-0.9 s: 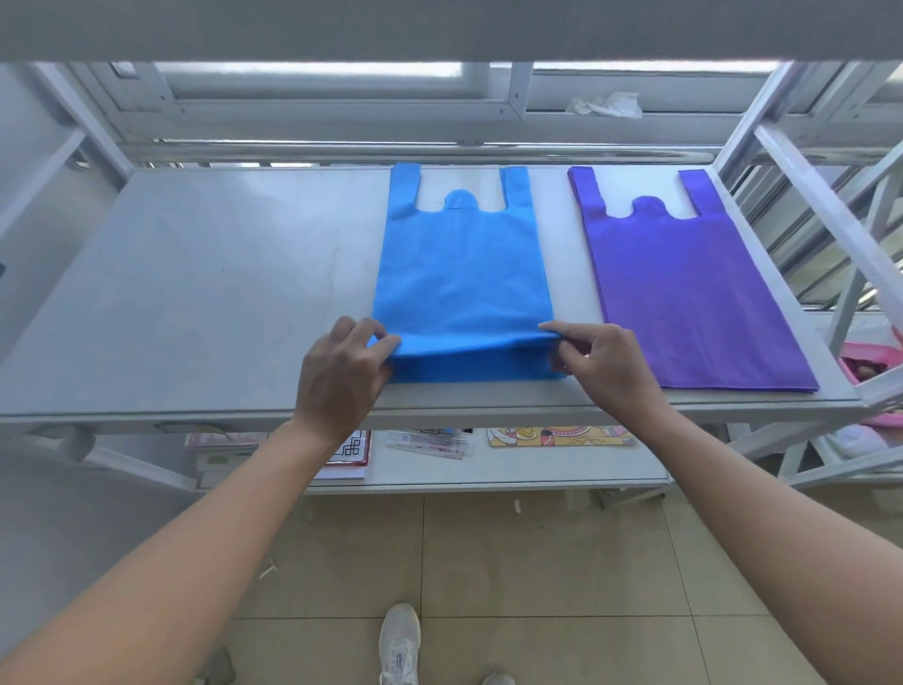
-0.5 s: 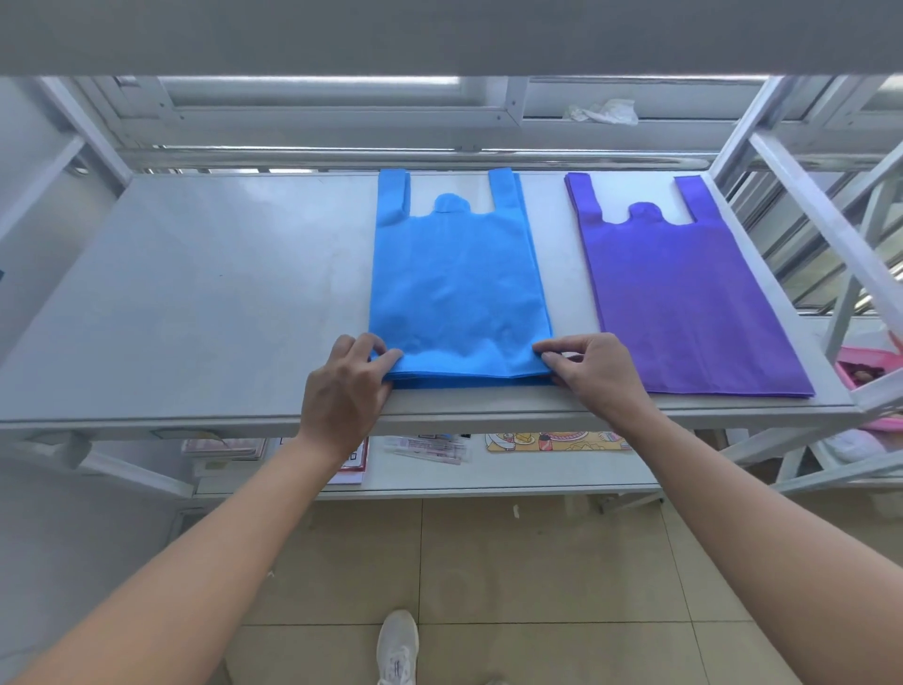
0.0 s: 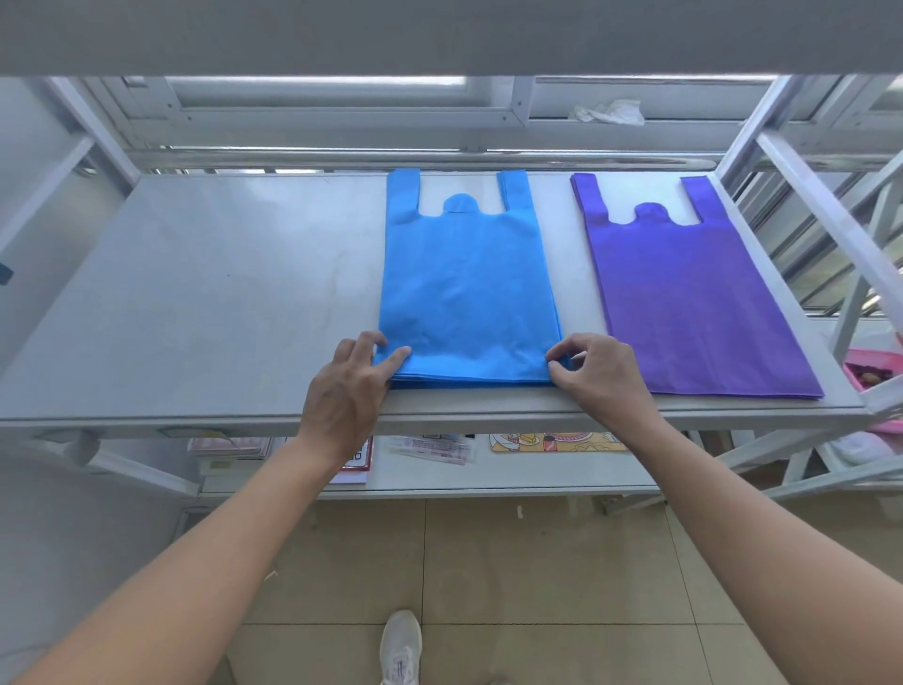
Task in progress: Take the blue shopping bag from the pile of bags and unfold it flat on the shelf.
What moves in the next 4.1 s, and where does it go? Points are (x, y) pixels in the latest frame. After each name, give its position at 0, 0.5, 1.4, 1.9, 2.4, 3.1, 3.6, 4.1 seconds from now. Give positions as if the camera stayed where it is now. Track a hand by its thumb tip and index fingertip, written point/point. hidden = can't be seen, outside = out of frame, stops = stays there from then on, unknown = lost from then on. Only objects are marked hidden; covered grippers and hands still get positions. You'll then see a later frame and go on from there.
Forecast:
blue shopping bag stack: (467, 288) (467, 289) (484, 300) (484, 324) (490, 332) (490, 330) (481, 317) (456, 301)
left hand: (374, 378)/(398, 349) (403, 384)/(409, 362) (416, 361)/(390, 356) (416, 226)/(395, 234) (433, 179)/(443, 196) (438, 174)/(440, 189) (405, 237)/(401, 241) (372, 279)/(367, 257)
right hand: (555, 363)/(549, 362) (544, 352)/(576, 343) (555, 366)/(563, 354) (528, 231)/(562, 217) (527, 203)/(509, 196) (519, 164)/(508, 179) (537, 243)/(550, 249) (545, 289)/(535, 283)

